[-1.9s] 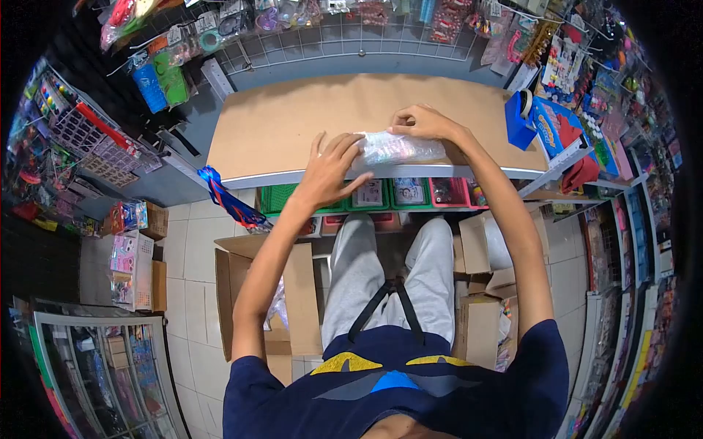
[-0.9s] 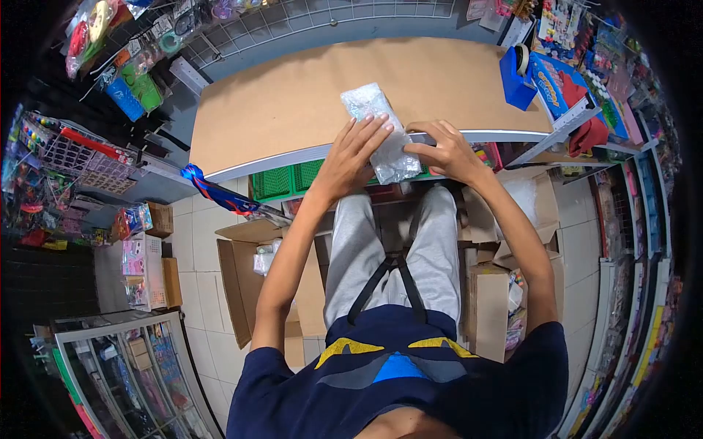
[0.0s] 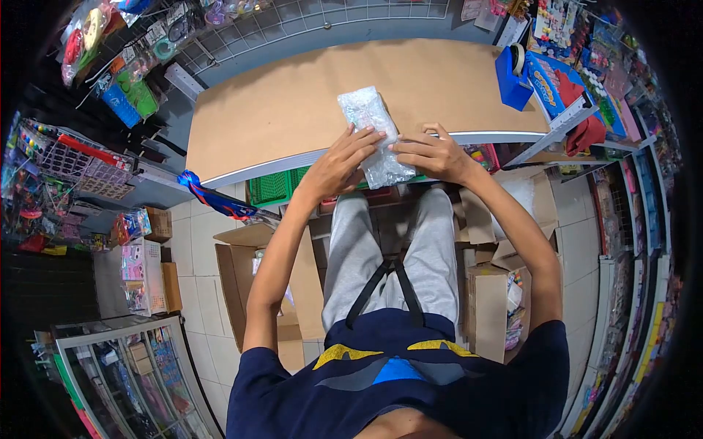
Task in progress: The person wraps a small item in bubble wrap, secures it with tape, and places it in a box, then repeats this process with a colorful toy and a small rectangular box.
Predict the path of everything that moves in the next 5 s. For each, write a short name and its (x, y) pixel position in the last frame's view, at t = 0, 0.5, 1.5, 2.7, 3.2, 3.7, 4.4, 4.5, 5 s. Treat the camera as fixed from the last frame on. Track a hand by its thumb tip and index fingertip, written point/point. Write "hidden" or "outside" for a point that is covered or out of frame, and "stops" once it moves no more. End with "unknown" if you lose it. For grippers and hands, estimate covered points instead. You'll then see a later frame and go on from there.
bubble-wrapped flat packet: (376, 136) (373, 132) (367, 120) (366, 114) (366, 117) (364, 116) (367, 115) (367, 111) (365, 101)
left hand: (358, 171)/(379, 149) (362, 166)/(374, 156) (374, 154)/(373, 139) (372, 130)/(368, 122) (372, 156)/(371, 133) (396, 167)/(379, 131) (400, 166)/(388, 127) (395, 162)/(387, 125) (385, 146)/(382, 112)
right hand: (410, 163)/(400, 157) (405, 160)/(395, 154) (392, 141)/(387, 129) (380, 130)/(385, 123) (379, 124)/(386, 122) (387, 122)/(391, 119) (433, 98)/(433, 94) (484, 82)/(483, 81) (522, 72)/(523, 81)

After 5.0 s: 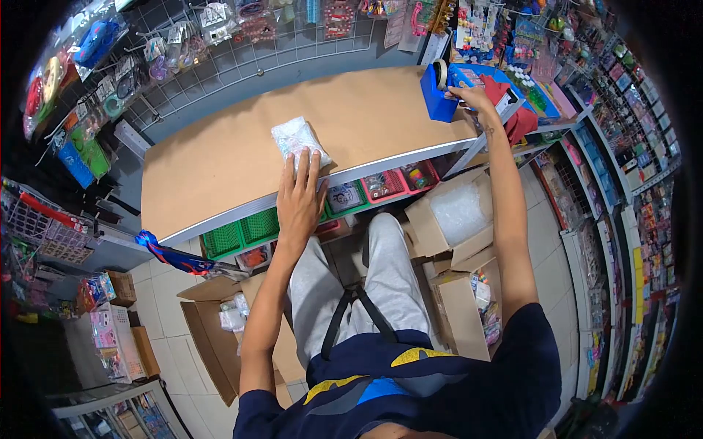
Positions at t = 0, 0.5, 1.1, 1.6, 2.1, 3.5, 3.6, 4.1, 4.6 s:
right hand: (446, 86)/(448, 93) (450, 88)/(450, 91) (451, 100)/(449, 104) (448, 103)/(446, 104) (460, 112)/(460, 109) (305, 153)/(304, 148) (305, 154)/(303, 148) (302, 146)/(310, 124) (325, 121)/(326, 120)

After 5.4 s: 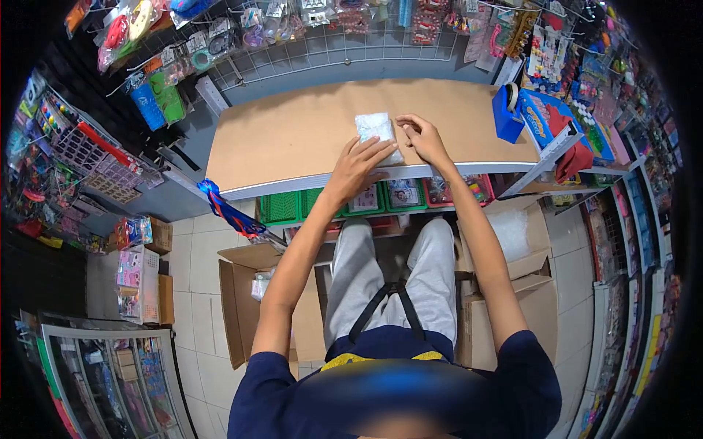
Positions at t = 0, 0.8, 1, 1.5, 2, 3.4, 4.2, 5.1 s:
bubble-wrapped flat packet: (378, 137) (297, 235) (292, 258) (273, 310) (274, 328) (288, 314) hidden hidden
left hand: (386, 175)/(395, 145) (295, 240)/(305, 227) (299, 262)/(310, 254) (285, 315)/(284, 311) (278, 334)/(281, 336) (307, 256)/(300, 251) (407, 178)/(405, 142) (407, 178)/(405, 141)
right hand: (404, 126)/(397, 120) (330, 207)/(329, 205) (324, 228)/(324, 229) (320, 271)/(318, 256) (430, 239)/(430, 237) (479, 263)/(476, 263) (495, 242)/(498, 235) (485, 243)/(487, 237)

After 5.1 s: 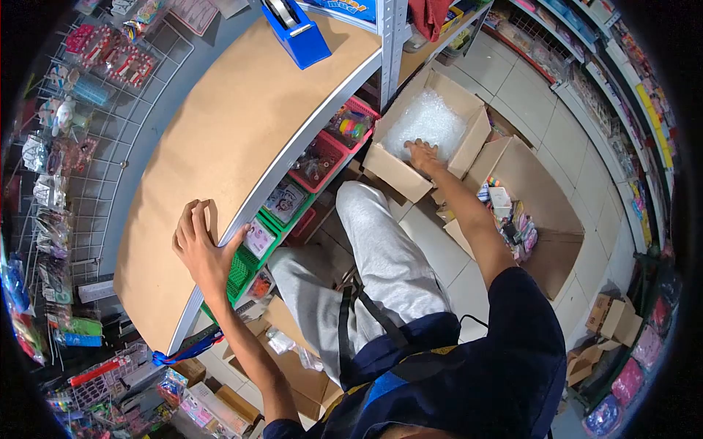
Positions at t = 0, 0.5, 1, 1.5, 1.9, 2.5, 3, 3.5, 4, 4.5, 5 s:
clear bubble wrap sheet: (425, 126) (425, 128) (431, 116) (437, 111) (294, 199) (208, 278) (176, 214) (182, 214) (181, 207) stops
left hand: (245, 228)/(205, 203) (245, 228)/(204, 203) (245, 228)/(203, 204) (286, 244)/(246, 210) (270, 217)/(272, 190) (164, 285)/(168, 260) (140, 254)/(132, 252) (191, 232)/(170, 210) (181, 232)/(164, 208) (235, 242)/(201, 204) (226, 242)/(191, 209)
right hand: (410, 158)/(408, 148) (413, 145)/(411, 143) (436, 124)/(433, 124) (445, 110)/(439, 107) (296, 239)/(287, 222) (244, 240)/(248, 216) (190, 166)/(200, 152) (215, 213)/(196, 186) (451, 205)/(450, 205) (493, 216)/(492, 219) (484, 191)/(485, 192)

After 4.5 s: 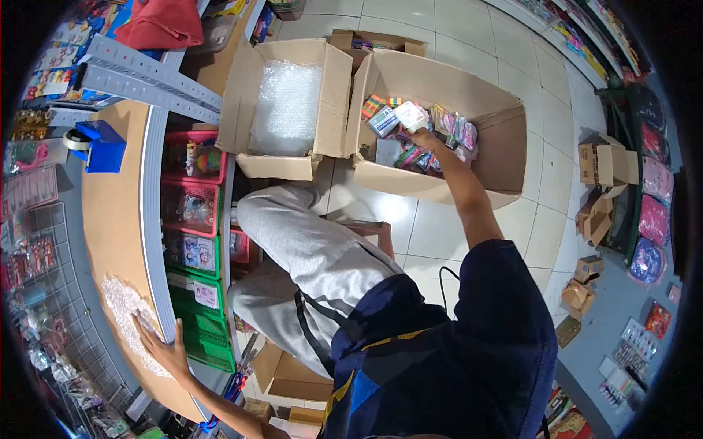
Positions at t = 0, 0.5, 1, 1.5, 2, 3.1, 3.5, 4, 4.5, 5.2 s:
colorful striped block toy: (372, 106) (372, 106) (372, 106) (372, 106) (384, 105) (437, 62) (109, 235) (135, 337) (137, 331) (137, 342)
left hand: (176, 321)/(136, 314) (174, 324)/(135, 320) (171, 334)/(135, 325) (172, 326)/(136, 324) (175, 326)/(138, 324) (174, 325)/(134, 320) (157, 367)/(143, 363) (165, 363)/(147, 362) (161, 361)/(138, 362) (151, 356)/(130, 358)
right hand: (410, 137)/(412, 139) (390, 116)/(393, 116) (391, 114)/(397, 102) (404, 105)/(402, 105) (374, 114)/(384, 109) (447, 66)/(448, 59) (124, 254)/(106, 217) (142, 349)/(127, 333) (145, 338)/(127, 327) (122, 321)/(113, 310)

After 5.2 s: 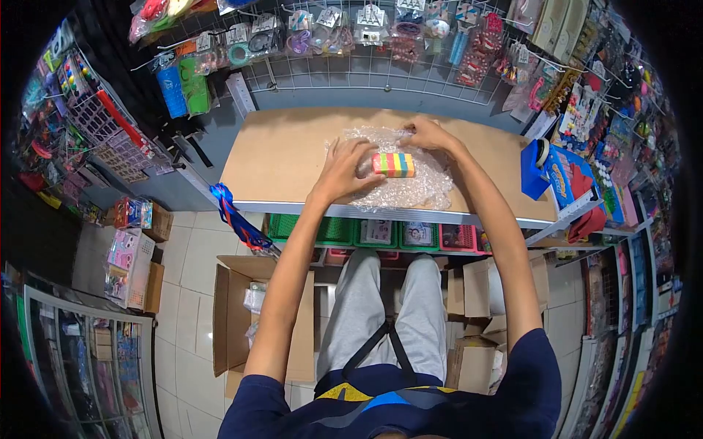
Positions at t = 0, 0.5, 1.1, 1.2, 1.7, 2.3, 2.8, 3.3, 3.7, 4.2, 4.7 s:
colorful striped block toy: (393, 165) (391, 168) (400, 166) (401, 166) (400, 165) (390, 169) (389, 180) hidden hidden hidden hidden
left hand: (381, 178)/(374, 143) (381, 179)/(389, 150) (384, 184)/(393, 171) (385, 189)/(393, 172) (388, 176)/(390, 164) (383, 163)/(388, 153) (379, 189)/(392, 168) (384, 201)/(398, 175) (400, 204)/(398, 177) (405, 194)/(411, 174) (405, 196)/(418, 180)
right hand: (399, 145)/(400, 132) (413, 173)/(408, 162) (410, 210)/(410, 196) (412, 211)/(412, 200) (409, 158)/(409, 152) (399, 176)/(402, 167) (398, 181)/(406, 173) (400, 227)/(415, 201) (421, 197)/(429, 196) (428, 202)/(432, 189) (438, 204)/(434, 192)

